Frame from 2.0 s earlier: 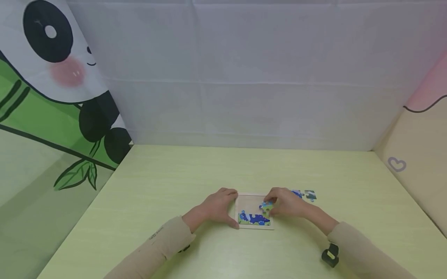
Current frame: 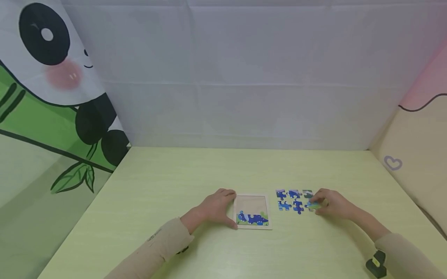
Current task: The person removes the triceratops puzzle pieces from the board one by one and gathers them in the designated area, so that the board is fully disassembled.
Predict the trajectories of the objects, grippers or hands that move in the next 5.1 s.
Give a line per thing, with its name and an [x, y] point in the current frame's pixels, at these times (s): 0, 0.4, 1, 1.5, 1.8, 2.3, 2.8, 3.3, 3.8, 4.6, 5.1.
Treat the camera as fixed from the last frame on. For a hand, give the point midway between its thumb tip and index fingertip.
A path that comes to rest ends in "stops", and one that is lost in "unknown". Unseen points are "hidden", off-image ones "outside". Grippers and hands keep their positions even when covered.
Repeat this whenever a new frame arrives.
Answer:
blue and green corner puzzle piece with dinosaur face: [242, 218] [242, 218] [242, 218] [242, 218] [242, 218] [242, 218] [242, 218] [241, 218] [241, 217] [268, 213] [284, 218]
right hand: [304, 207] [305, 205] [277, 201] [245, 212] [237, 215] [236, 217] [236, 217] [236, 214] [236, 212] [264, 208] [278, 213]

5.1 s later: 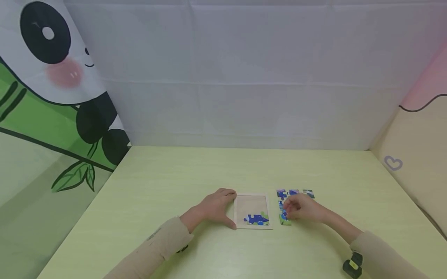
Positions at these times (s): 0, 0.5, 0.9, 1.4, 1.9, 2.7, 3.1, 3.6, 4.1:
right hand: [278, 212] [280, 214] [280, 214] [278, 212] [257, 211] [244, 218] stops

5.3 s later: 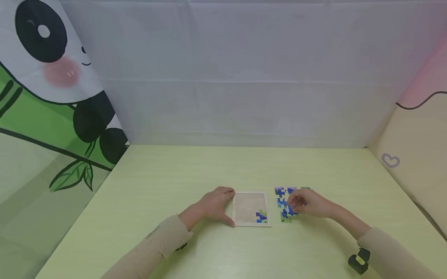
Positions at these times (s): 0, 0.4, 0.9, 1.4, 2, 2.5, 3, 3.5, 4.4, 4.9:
dark blue edge puzzle piece: [293, 211] [298, 215] stops
dark blue and green corner puzzle piece: [261, 217] [261, 217] [261, 217] [261, 217] [261, 217] [261, 217] [261, 217] [261, 217] [263, 215] [282, 208]
right hand: [284, 208] [292, 212] [292, 213] [291, 213] [280, 207] [260, 208] [253, 215] [253, 217] [255, 211] [274, 204]

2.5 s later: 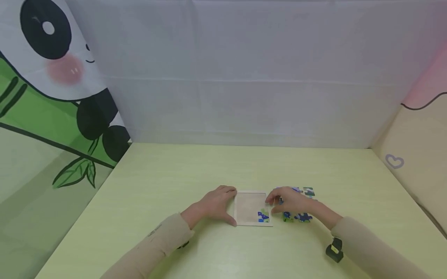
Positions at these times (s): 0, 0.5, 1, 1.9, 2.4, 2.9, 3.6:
dark blue and green corner puzzle piece: [263, 216] [263, 216] [263, 216] [265, 215] [284, 208] [310, 210] hidden
right hand: [263, 208] [255, 215] [255, 216] [258, 211] [276, 204] [301, 208] unknown

